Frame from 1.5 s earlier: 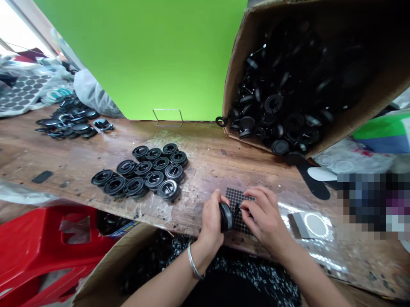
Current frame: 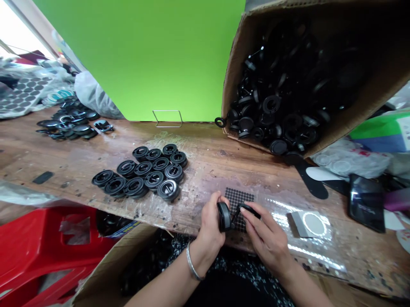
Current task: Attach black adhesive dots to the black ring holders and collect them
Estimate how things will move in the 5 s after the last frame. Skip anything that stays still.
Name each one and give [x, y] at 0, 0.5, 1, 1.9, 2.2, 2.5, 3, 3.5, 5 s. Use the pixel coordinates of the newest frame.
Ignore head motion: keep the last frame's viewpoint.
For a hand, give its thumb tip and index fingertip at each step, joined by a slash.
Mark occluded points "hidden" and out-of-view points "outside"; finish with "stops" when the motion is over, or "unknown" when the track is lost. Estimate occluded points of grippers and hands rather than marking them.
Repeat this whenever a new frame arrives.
black ring holder: [231, 215] [230, 215] [206, 216] [187, 211] [195, 208] [195, 163] [191, 163] stops
black ring holder: [223, 123] [223, 123] [223, 123] [223, 123] [223, 123] [223, 123] [223, 123] [223, 123] [225, 135]
left hand: [221, 192]/[224, 205] [220, 193]/[224, 206] [199, 193]/[204, 206] [180, 218]/[184, 201] [186, 217]/[183, 201] [185, 210]/[184, 202] [186, 211]/[188, 205] [224, 207]/[229, 207] [222, 208]/[227, 208]
right hand: [250, 224]/[242, 209] [247, 225]/[238, 210] [222, 201]/[211, 202] [175, 216]/[178, 192] [188, 210]/[185, 192] [186, 167]/[191, 156] [242, 157]/[240, 153] [272, 127]/[274, 120] [235, 141]/[227, 136]

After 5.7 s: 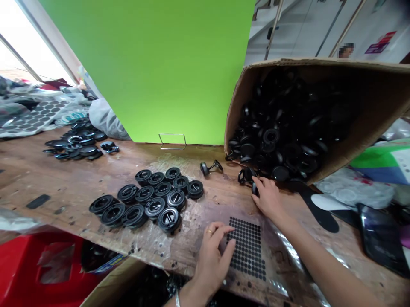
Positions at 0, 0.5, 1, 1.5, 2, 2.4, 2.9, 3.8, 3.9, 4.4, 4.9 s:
black ring holder: [210, 168] [214, 164] [228, 204] [230, 244] [239, 260] [236, 258] [242, 256] [240, 267] [243, 265] [239, 253] [264, 265]
left hand: [229, 237]/[233, 228] [213, 173]/[214, 165] [216, 192]/[220, 202] [217, 217]/[223, 237] [228, 226]/[235, 252] [226, 223]/[233, 247] [229, 224]/[234, 249] [237, 233]/[240, 262] [239, 233]/[241, 263] [232, 222]/[230, 244] [255, 257]/[251, 253]
right hand: [255, 192]/[253, 177] [267, 213]/[268, 196] [270, 258]/[266, 263] [269, 259]/[268, 265] [246, 262]/[243, 267] [254, 296]/[236, 272] [271, 262]/[267, 265] [257, 259]/[256, 265] [259, 261]/[257, 267] [261, 264]/[248, 249] [284, 247]/[276, 247]

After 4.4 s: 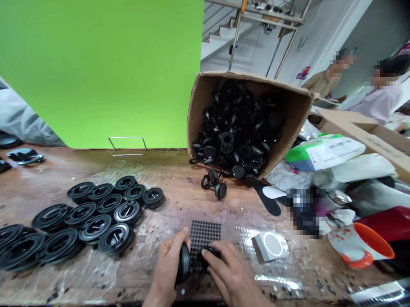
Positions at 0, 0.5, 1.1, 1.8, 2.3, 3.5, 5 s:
black ring holder: [192, 260] [213, 265] [192, 255] [194, 280] [193, 284] [197, 267] [143, 260]
left hand: [188, 229]/[187, 253] [208, 260]/[205, 256] [181, 236]/[189, 244] [185, 240]/[198, 260] unknown
right hand: [215, 265]/[204, 254] [235, 242]/[230, 244] [229, 268]/[225, 275] [205, 260]/[204, 268] [208, 286]/[195, 272] [218, 264]/[214, 269] [133, 232]/[143, 245]

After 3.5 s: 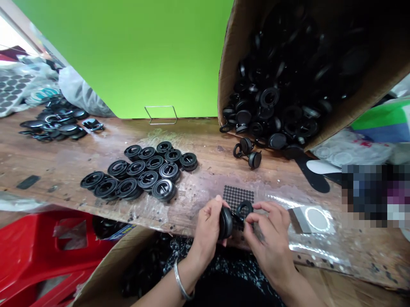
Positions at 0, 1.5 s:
black ring holder: [233, 219] [184, 207]
left hand: [221, 197]/[228, 210] [186, 217]/[179, 201]
right hand: [254, 221]/[250, 224] [174, 185]/[183, 196]

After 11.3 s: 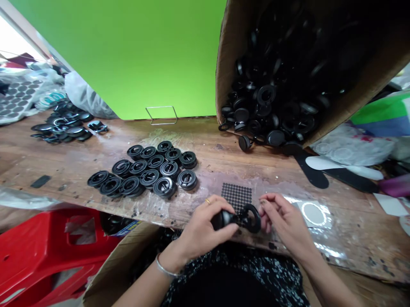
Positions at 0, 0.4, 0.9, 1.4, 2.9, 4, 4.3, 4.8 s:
black ring holder: [236, 220] [217, 207] [222, 219] [225, 225] [226, 214] [187, 208] stops
left hand: [235, 225]/[235, 216] [207, 191]/[219, 199] [217, 200]/[225, 210] [224, 204]/[230, 216] [219, 197]/[224, 208] [191, 220]/[184, 196] [193, 217]/[186, 197] [198, 218]/[189, 196]
right hand: [260, 205]/[256, 206] [254, 207]/[250, 211] [246, 210]/[246, 215] [237, 222]/[229, 219] [243, 210]/[240, 215] [180, 193]/[193, 197] [178, 181]/[189, 193] [182, 185]/[193, 195]

